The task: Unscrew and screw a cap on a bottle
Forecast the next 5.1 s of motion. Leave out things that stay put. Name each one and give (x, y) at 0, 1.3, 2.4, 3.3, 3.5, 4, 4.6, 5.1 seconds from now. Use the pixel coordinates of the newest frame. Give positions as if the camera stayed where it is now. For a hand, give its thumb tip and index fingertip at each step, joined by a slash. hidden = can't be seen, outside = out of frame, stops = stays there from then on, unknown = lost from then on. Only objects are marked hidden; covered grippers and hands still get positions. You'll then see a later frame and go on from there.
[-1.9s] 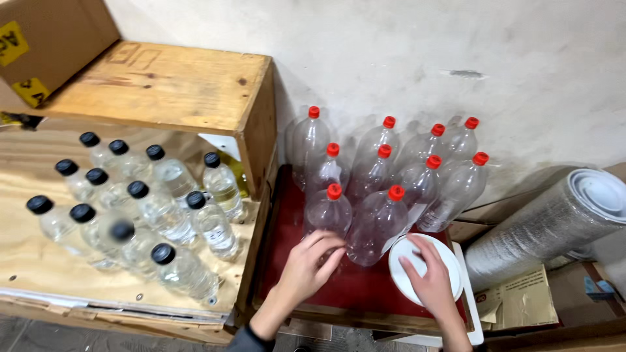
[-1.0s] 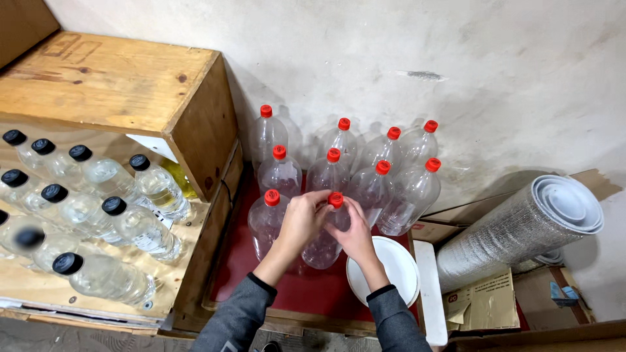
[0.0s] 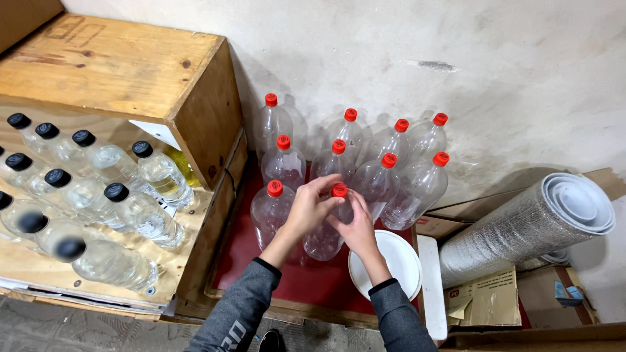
red bottle cap: (339, 190) (377, 279) (375, 289) stops
red bottle cap: (275, 187) (275, 187) (278, 186) (274, 192) (276, 188) (273, 185) (372, 275) (376, 269)
left hand: (344, 202)/(341, 176) (380, 285)/(380, 277) (279, 194)/(278, 174) (290, 208)/(271, 179) (283, 200)/(276, 177) (285, 192)/(270, 171) (375, 283)/(369, 282) (406, 215)/(407, 205)
right hand: (326, 218)/(342, 191) (414, 243)/(423, 224) (270, 216)/(281, 182) (266, 222)/(280, 190) (269, 217)/(284, 186) (265, 218)/(283, 185) (419, 312)/(427, 295) (430, 242)/(430, 226)

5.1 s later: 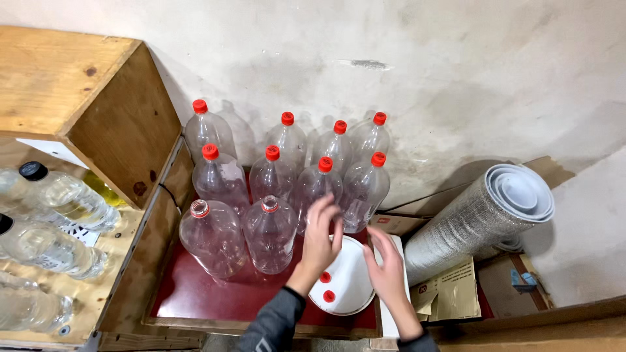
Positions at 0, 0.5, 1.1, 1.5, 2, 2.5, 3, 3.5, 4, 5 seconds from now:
red bottle cap: (325, 164) (326, 163) (324, 164) (324, 162) (323, 163) (327, 183) (324, 259) stops
left hand: (339, 219)/(339, 209) (334, 168)/(321, 159) (323, 173)/(332, 148) (329, 172)/(318, 148) (332, 171)/(321, 145) (341, 186)/(333, 176) (328, 264)/(325, 263) (384, 164)/(381, 141) (390, 168)/(373, 148) (385, 162)/(371, 147)
right hand: (365, 246)/(366, 229) (329, 198)/(330, 162) (325, 196)/(325, 162) (321, 195)/(327, 163) (324, 198)/(327, 165) (314, 186)/(326, 161) (386, 186)/(390, 172) (366, 186)/(378, 159) (366, 190)/(378, 163) (361, 187)/(375, 160)

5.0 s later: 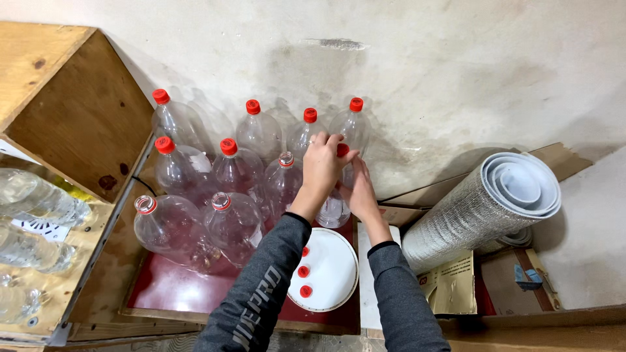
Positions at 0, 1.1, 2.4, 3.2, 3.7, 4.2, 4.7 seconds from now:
red bottle cap: (341, 151) (322, 253) stops
red bottle cap: (229, 147) (229, 147) (228, 147) (230, 146) (234, 212) (329, 271) hidden
left hand: (356, 155)/(341, 138) (210, 158)/(202, 138) (241, 156)/(219, 135) (236, 154)/(227, 127) (252, 224)/(230, 215) (328, 275)/(327, 272) (111, 159)/(96, 146)
right hand: (331, 182)/(347, 152) (234, 170)/(242, 142) (241, 171)/(243, 149) (241, 172)/(241, 146) (271, 166)/(286, 134) (408, 269)/(417, 244) (179, 189)/(188, 159)

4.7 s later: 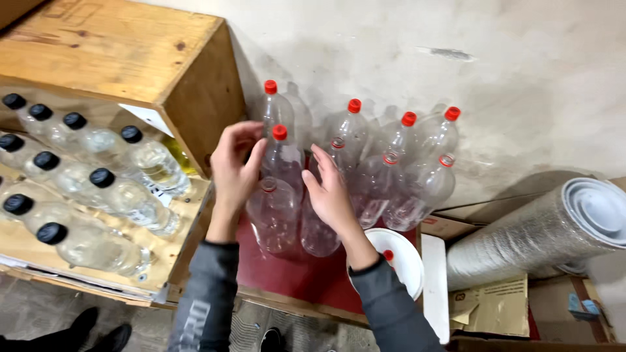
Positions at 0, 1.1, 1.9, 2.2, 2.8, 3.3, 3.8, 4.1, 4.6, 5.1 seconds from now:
red bottle cap: (280, 132) (281, 131) (282, 130) (280, 119) (387, 295) (395, 296) stops
left hand: (263, 139)/(256, 126) (288, 139)/(273, 122) (285, 138)/(286, 115) (290, 126)/(277, 103) (386, 302)/(388, 298) (411, 301)/(408, 289) (261, 97)/(254, 87) (274, 89)/(267, 71) (281, 92)/(268, 77) (284, 93)/(265, 72)
right hand: (305, 174)/(313, 147) (282, 155)/(291, 135) (277, 155)/(291, 135) (279, 155)/(293, 138) (461, 271)/(470, 245) (465, 283)/(462, 259) (289, 109)/(298, 99) (277, 111)/(292, 96) (277, 113)/(287, 99) (277, 113)/(284, 99)

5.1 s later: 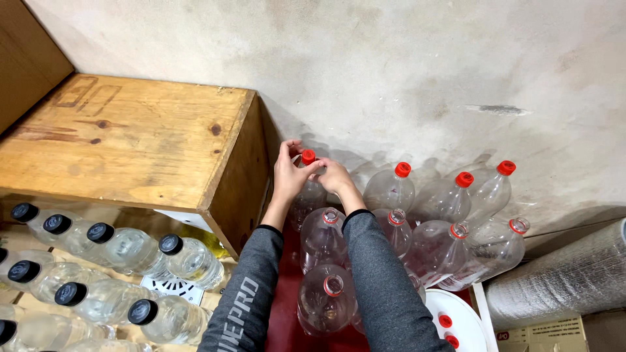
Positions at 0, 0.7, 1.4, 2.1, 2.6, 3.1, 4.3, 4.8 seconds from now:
red bottle cap: (308, 156) (309, 157) (335, 173) (443, 315) outside stops
left hand: (323, 164)/(299, 142) (315, 166)/(306, 139) (347, 179)/(328, 168) outside (469, 180)/(466, 162) (464, 179)/(455, 159) (460, 180)/(467, 160) (452, 172)/(445, 166)
right hand: (308, 178)/(312, 160) (308, 178)/(312, 160) (342, 157)/(347, 139) outside/(621, 227) (489, 195)/(480, 173) (456, 193)/(449, 173) stops

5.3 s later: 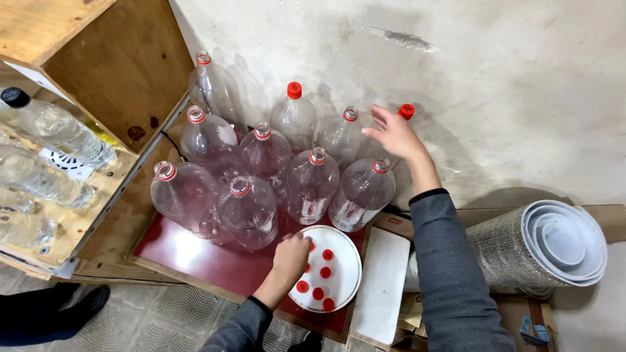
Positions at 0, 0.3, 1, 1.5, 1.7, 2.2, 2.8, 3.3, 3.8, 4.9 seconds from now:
red bottle cap: (294, 90) (294, 90) (303, 89) (299, 91) (300, 92) (299, 94) (306, 93) (311, 71) (350, 283) (358, 278)
left hand: (303, 251)/(306, 246) (288, 261)/(290, 259) (304, 94)/(297, 73) (310, 95)/(291, 78) (307, 99)/(296, 79) (299, 101)/(294, 83) (311, 100)/(303, 73) (322, 79)/(309, 59) (350, 288)/(346, 285) (414, 123)/(406, 99)
right hand: (360, 132)/(372, 104) (365, 111)/(368, 86) (302, 119)/(305, 94) (305, 113)/(306, 102) (303, 113)/(304, 99) (309, 114)/(304, 97) (308, 116)/(308, 99) (301, 107)/(298, 89) (424, 116)/(436, 88) (387, 130)/(401, 111)

